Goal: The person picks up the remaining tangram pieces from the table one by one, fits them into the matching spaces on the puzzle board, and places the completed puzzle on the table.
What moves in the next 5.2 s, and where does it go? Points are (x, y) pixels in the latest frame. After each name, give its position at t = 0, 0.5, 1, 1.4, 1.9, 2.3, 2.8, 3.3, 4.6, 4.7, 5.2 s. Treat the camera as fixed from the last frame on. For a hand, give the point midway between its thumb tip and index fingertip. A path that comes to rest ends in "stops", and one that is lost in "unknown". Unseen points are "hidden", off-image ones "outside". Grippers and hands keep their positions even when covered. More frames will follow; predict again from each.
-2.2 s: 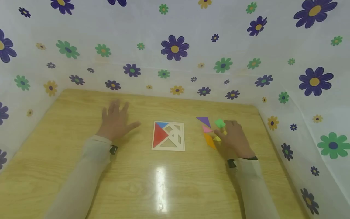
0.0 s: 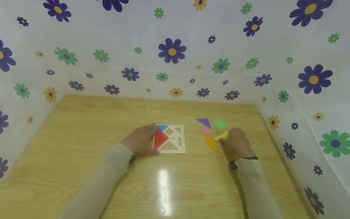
yellow triangle tangram piece: (223, 136) (220, 135) (216, 135) (215, 134) (213, 132) (213, 132) (210, 131) (205, 131) (177, 140) (176, 141) (171, 146)
right hand: (224, 140) (220, 136) (217, 134) (219, 133) (219, 130) (218, 130) (215, 129) (209, 128) (182, 135) (180, 137) (176, 140)

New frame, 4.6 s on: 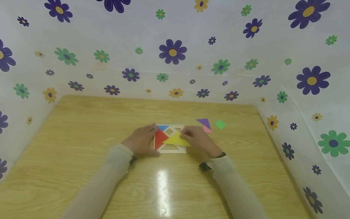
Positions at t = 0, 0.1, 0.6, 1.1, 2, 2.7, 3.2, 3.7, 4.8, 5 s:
yellow triangle tangram piece: (177, 140) (176, 142) (172, 146) stops
right hand: (182, 136) (180, 137) (176, 140) (176, 142) (179, 145) (177, 145) (181, 140) (208, 129) (209, 135) (208, 139)

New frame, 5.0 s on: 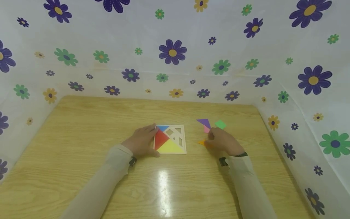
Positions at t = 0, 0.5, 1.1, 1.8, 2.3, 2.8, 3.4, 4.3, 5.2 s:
right hand: (208, 139) (209, 142) (207, 141) (205, 141) (204, 139) (202, 140) (201, 140) (198, 141) (198, 139)

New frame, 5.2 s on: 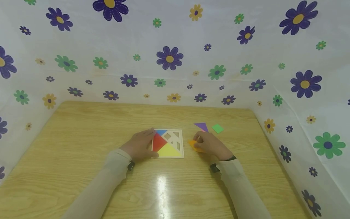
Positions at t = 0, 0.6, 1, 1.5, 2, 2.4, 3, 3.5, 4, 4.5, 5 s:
orange parallelogram tangram piece: (194, 145) (193, 140) (191, 138) (189, 136) (182, 136) (178, 142) (178, 145) stops
right hand: (195, 142) (194, 139) (193, 138) (191, 135) (184, 134) (180, 139) (180, 143) (180, 143) (181, 142) (188, 137) (195, 134)

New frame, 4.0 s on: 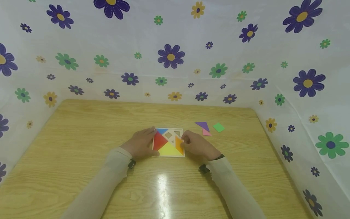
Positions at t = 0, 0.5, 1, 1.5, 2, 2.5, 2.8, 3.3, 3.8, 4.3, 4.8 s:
green square tangram piece: (219, 127) (219, 127) (219, 127) (218, 127) (217, 127) (215, 130) (215, 132) (213, 135) (211, 136) (205, 139) (204, 140)
right hand: (182, 141) (189, 136) (196, 133) (207, 128) (214, 134) (213, 137) (210, 138) (214, 136) (211, 139) (206, 139) (206, 139)

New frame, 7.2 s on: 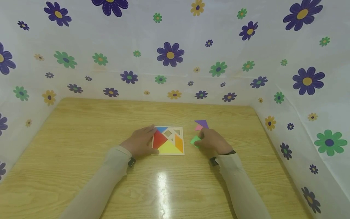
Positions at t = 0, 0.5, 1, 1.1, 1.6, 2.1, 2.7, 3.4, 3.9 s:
green square tangram piece: (196, 141) (195, 140) (189, 124) (183, 125) (170, 132) stops
right hand: (198, 141) (199, 137) (192, 124) (188, 124) (176, 132) (176, 133) (173, 133) (172, 131) (193, 126)

